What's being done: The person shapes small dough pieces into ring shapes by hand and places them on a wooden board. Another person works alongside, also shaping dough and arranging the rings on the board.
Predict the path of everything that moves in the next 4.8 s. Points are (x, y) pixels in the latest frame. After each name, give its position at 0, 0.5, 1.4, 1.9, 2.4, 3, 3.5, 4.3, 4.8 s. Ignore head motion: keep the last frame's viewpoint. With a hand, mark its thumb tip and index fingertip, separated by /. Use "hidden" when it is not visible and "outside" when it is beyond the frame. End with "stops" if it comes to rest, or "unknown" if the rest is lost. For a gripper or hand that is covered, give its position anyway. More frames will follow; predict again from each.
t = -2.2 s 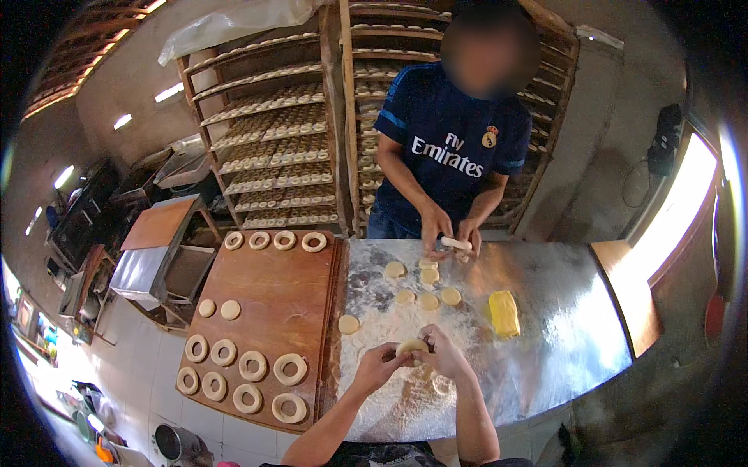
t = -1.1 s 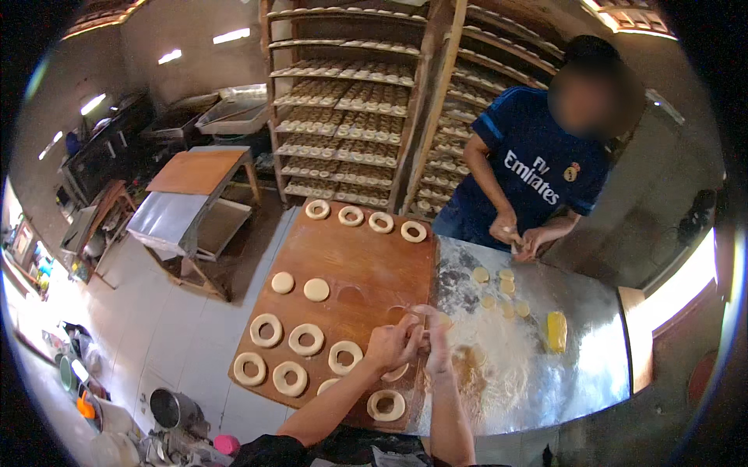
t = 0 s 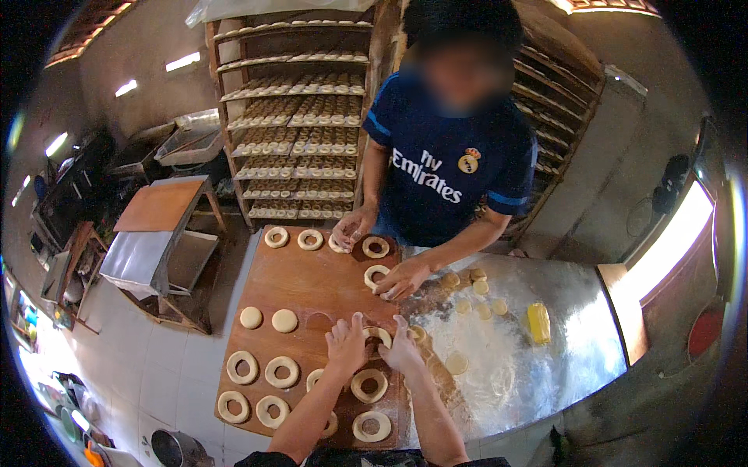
dough piece: (456, 363) (429, 354) (443, 355) (396, 349) (359, 339) (333, 345) stops
dough piece: (284, 320) (284, 320) (284, 320) (284, 320) (284, 320) (284, 320) (278, 324) (476, 360) hidden
dough piece: (250, 316) (250, 316) (250, 316) (250, 316) (250, 316) (250, 316) (246, 322) (439, 353) (486, 364)
left hand: (368, 340)/(356, 316) (428, 353)/(418, 340) (455, 363)/(444, 340) (400, 349)/(392, 343) (346, 334)/(344, 329) (327, 334)/(311, 309) (261, 319)/(252, 315) (441, 364)/(445, 348) (480, 373)/(476, 362)
right hand: (380, 347)/(403, 316) (448, 366)/(454, 353) (475, 343)/(462, 334) (430, 334)/(402, 328) (370, 328)/(358, 314) (339, 337)/(352, 301) (280, 324)/(284, 313) (462, 370)/(468, 357) (479, 365)/(486, 345)

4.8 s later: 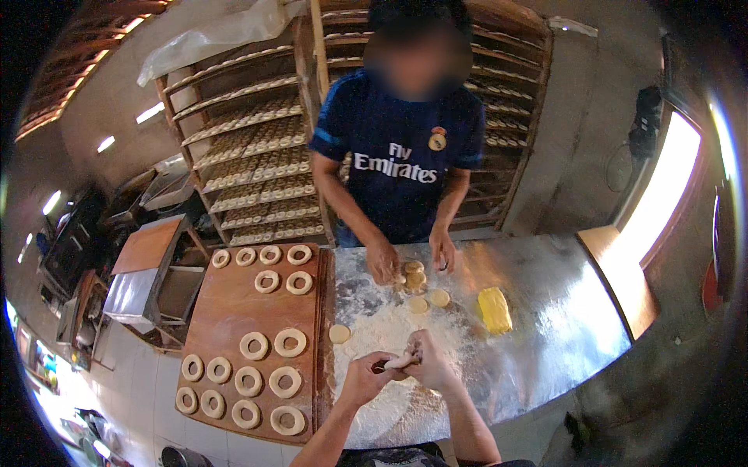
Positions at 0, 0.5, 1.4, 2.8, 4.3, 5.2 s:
dough piece: hidden hidden (330, 368) (372, 364) (262, 360) (193, 326)
dough piece: (399, 362) (361, 364) (246, 337) (223, 338) stops
left hand: (399, 371)/(395, 359) (355, 363)/(354, 344) (237, 330)/(239, 327) (282, 340)/(273, 323) (267, 346)/(266, 341) (196, 312)/(199, 312)
right hand: (406, 363)/(410, 341) (390, 335)/(375, 335) (243, 315)/(244, 313) (383, 366)/(390, 355) (295, 330)/(276, 333) (196, 303)/(204, 304)

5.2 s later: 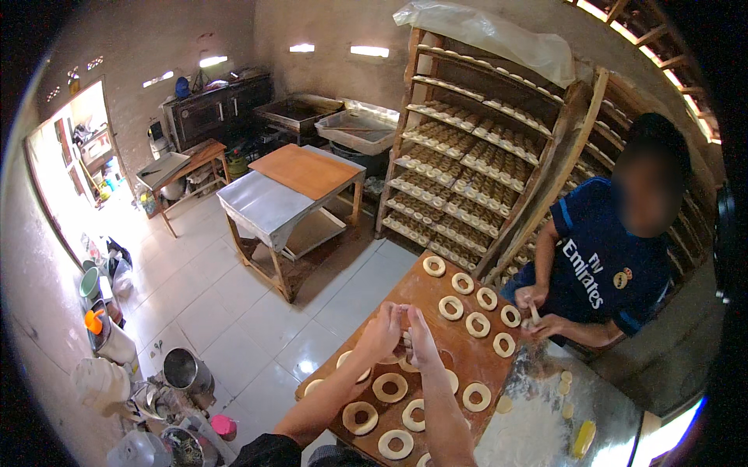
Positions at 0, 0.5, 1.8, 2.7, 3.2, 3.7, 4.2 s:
dough piece: (406, 336) (381, 339) stops
dough piece: (504, 404) (504, 404) (539, 435) (524, 413) (512, 373) (492, 372) (491, 371)
left hand: (397, 312)/(391, 308) (374, 334)/(368, 307) (537, 444)/(532, 434) (511, 407)/(508, 395) (509, 370)/(504, 366) (497, 345)/(493, 330) (477, 361)/(480, 340)
right hand: (412, 308)/(403, 305) (381, 336)/(397, 307) (532, 434)/(548, 418) (538, 402)/(526, 389) (528, 378)/(512, 365) (503, 355)/(522, 351) (501, 380)/(519, 366)

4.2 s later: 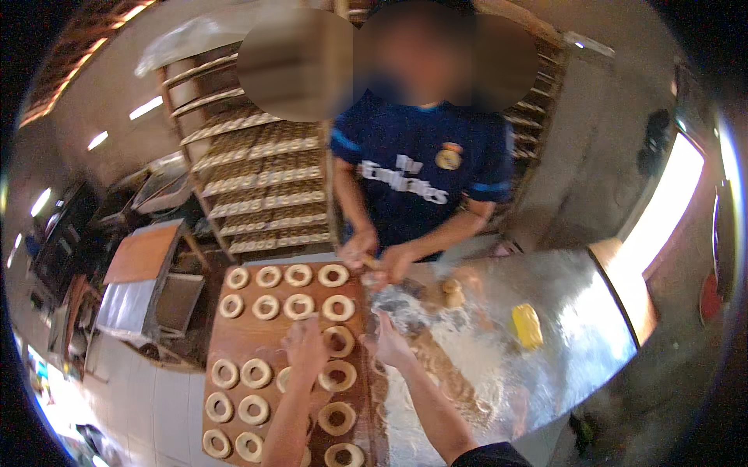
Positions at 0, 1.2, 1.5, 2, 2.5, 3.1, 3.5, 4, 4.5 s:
dough piece: hidden (482, 363) (480, 367) (434, 371) (378, 376) (297, 339) (267, 317) (264, 342) (264, 342)
left hand: (325, 339)/(312, 319) (482, 368)/(474, 360) (485, 372)/(477, 367) (433, 382)/(428, 362) (363, 378)/(354, 369) (277, 333)/(277, 329) (262, 316)/(262, 317) (242, 346)/(225, 331) (218, 457)/(208, 448)
right hand: (373, 337)/(384, 311) (492, 367)/(488, 352) (484, 374)/(482, 355) (441, 382)/(434, 353) (388, 361)/(357, 355) (306, 312)/(291, 312) (267, 310)/(267, 307) (312, 366)/(318, 343) (396, 420)/(394, 405)

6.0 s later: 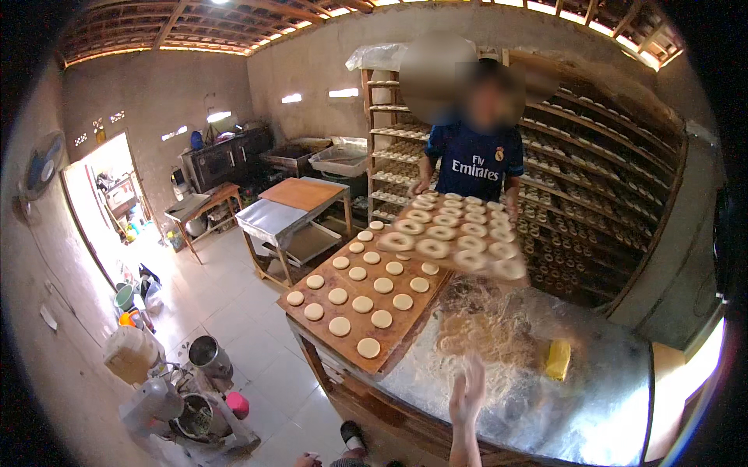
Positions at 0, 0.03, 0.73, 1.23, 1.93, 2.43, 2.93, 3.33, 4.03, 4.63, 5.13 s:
dough disc: (339, 326) (339, 326) (341, 317) (409, 318) (434, 350) stops
dough disc: (368, 348) (368, 348) (365, 340) (414, 351) (476, 359) stops
dough disc: (362, 304) (362, 304) (362, 304) (362, 304) (367, 302) (449, 334) stops
dough disc: (381, 319) (381, 319) (381, 319) (381, 319) (380, 317) (491, 340) stops
dough disc: (383, 285) (383, 285) (383, 285) (383, 285) (383, 285) (383, 285) (398, 290) (447, 316) stops
dough disc: (402, 301) (402, 301) (402, 301) (402, 301) (402, 301) (402, 301) (403, 307) (479, 313) (479, 322) stops
dough disc: (314, 281) (314, 281) (314, 281) (314, 281) (314, 281) (314, 281) (314, 281) (314, 281) (416, 350) (440, 369) (440, 369)
dough disc: (338, 297) (338, 297) (338, 297) (338, 297) (338, 297) (338, 297) (338, 297) (338, 297) (462, 335) (470, 344) (470, 344)
left hand: (324, 448)/(324, 454) (319, 451)/(320, 456) (340, 323)/(334, 315) (410, 328)/(413, 322) (367, 308)/(366, 301) (442, 338)/(449, 327) (403, 298)/(401, 295) (417, 302)/(421, 295) (412, 356)/(418, 348) (292, 295)/(291, 285) (304, 301)/(298, 297)
right hand: (457, 368)/(472, 351) (463, 386)/(471, 373) (365, 348)/(370, 339) (365, 376)/(367, 373) (380, 321)/(386, 313) (500, 338)/(503, 326) (402, 312)/(410, 302) (476, 312)/(479, 304) (455, 344)/(457, 332) (386, 329)/(389, 327) (322, 315)/(329, 307)

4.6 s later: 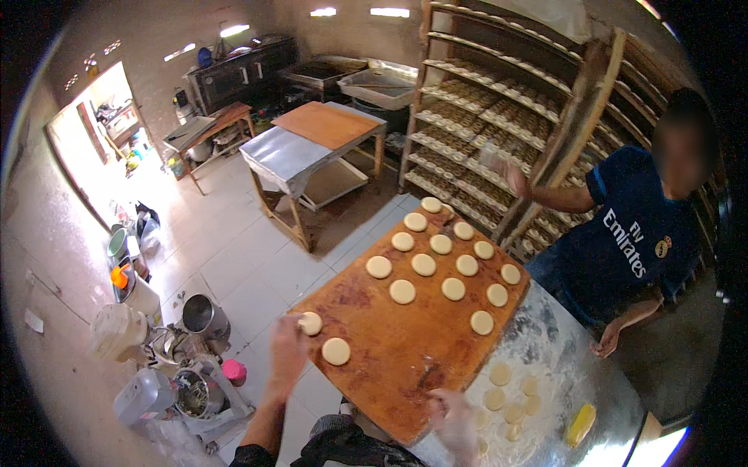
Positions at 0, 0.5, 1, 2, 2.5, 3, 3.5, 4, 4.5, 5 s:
dough disc: (309, 323) (316, 322) (428, 387) hidden hidden hidden hidden hidden hidden hidden
dough disc: (337, 351) (338, 351) (460, 419) hidden hidden hidden hidden hidden hidden hidden
dough disc: (379, 266) (379, 266) (379, 266) (381, 272) (466, 434) stops
dough disc: (402, 292) (402, 292) (402, 292) (396, 291) (528, 439) (535, 444) stops
left hand: (304, 331)/(303, 317) (320, 323)/(311, 314) (432, 396)/(438, 384) (388, 276)/(383, 268) (460, 434)/(464, 430) (437, 435)/(442, 429) (336, 411)/(341, 405) (274, 393)/(279, 392) (293, 384)/(298, 384) (386, 390)/(388, 375)
right hand: (432, 406)/(436, 396) (345, 352)/(355, 340) (455, 425)/(464, 412) (388, 304)/(391, 298) (524, 440)/(530, 432) (554, 422)/(552, 421) (484, 356)/(473, 357) (525, 401)/(513, 395) outside (517, 449)/(515, 455)

